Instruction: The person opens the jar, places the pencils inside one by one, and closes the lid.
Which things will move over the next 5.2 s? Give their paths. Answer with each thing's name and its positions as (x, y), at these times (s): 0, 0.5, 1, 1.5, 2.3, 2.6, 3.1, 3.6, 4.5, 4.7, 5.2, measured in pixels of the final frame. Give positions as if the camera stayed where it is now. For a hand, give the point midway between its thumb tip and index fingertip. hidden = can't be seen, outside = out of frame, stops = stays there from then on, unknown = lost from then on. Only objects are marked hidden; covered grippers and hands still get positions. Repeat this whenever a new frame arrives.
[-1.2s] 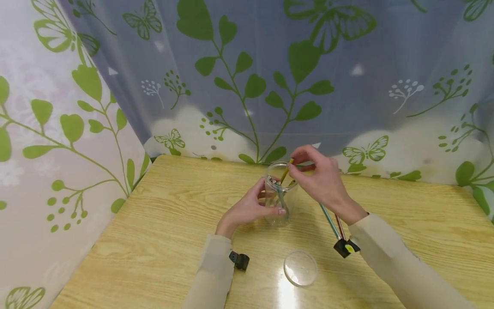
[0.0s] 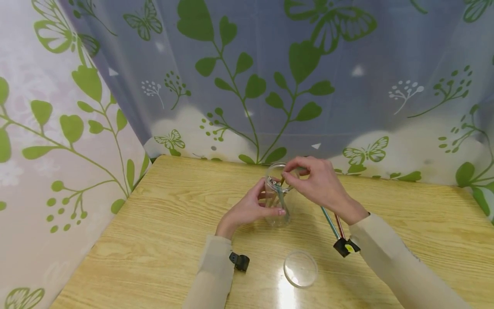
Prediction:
red pencil: (339, 225) (339, 225) (339, 225) (339, 225) (337, 218) (338, 219) (344, 217) (351, 205) (355, 174) (353, 170) (348, 153)
right hand: (282, 173) (293, 165) (318, 173) (331, 186) (326, 196) (326, 198) (332, 193) (347, 177) (362, 149) (363, 145) (361, 130)

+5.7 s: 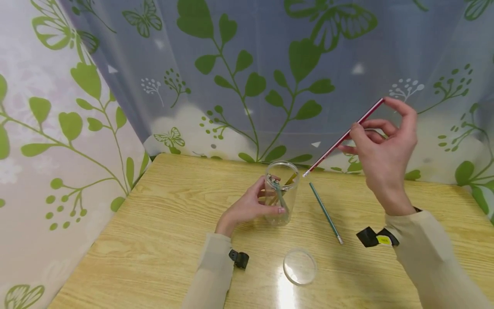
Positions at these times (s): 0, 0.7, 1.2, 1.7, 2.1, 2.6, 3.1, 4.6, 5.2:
red pencil: (344, 137) (319, 139) (299, 155) (295, 158) (287, 168) (279, 174) (277, 177) (282, 179) (282, 179)
right hand: (361, 116) (333, 119) (310, 131) (306, 134) (296, 141) (283, 157) (277, 166) (316, 196) (310, 192)

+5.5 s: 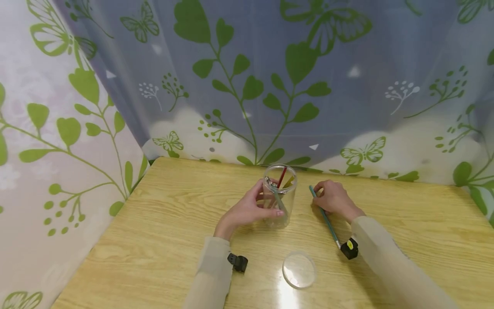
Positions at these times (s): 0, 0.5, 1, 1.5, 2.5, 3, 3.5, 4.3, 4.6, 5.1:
teal pencil: (326, 217) (329, 192) (339, 164) (343, 149) (308, 143) (295, 150) (286, 159) (280, 179) stops
right hand: (311, 193) (326, 164) (350, 139) (359, 124) (321, 121) (306, 127) (293, 135) (285, 163) (283, 169) (286, 164)

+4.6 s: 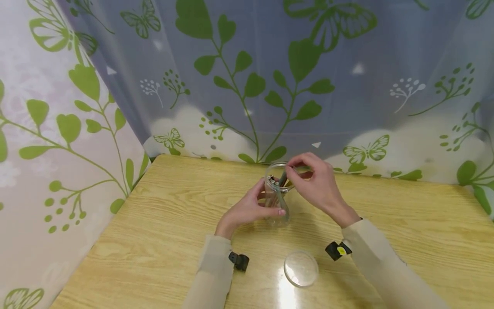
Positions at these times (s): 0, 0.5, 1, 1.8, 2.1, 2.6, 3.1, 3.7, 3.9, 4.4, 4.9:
round clear plastic lid: (301, 269) (301, 269) (301, 269) (301, 269) (301, 269) (301, 270) (321, 236) (325, 186) (310, 178) (286, 174) (282, 176)
right hand: (285, 167) (288, 163) (293, 169) (304, 228) (299, 262) (299, 272) (318, 236) (323, 193) (310, 186) (287, 179) (283, 180)

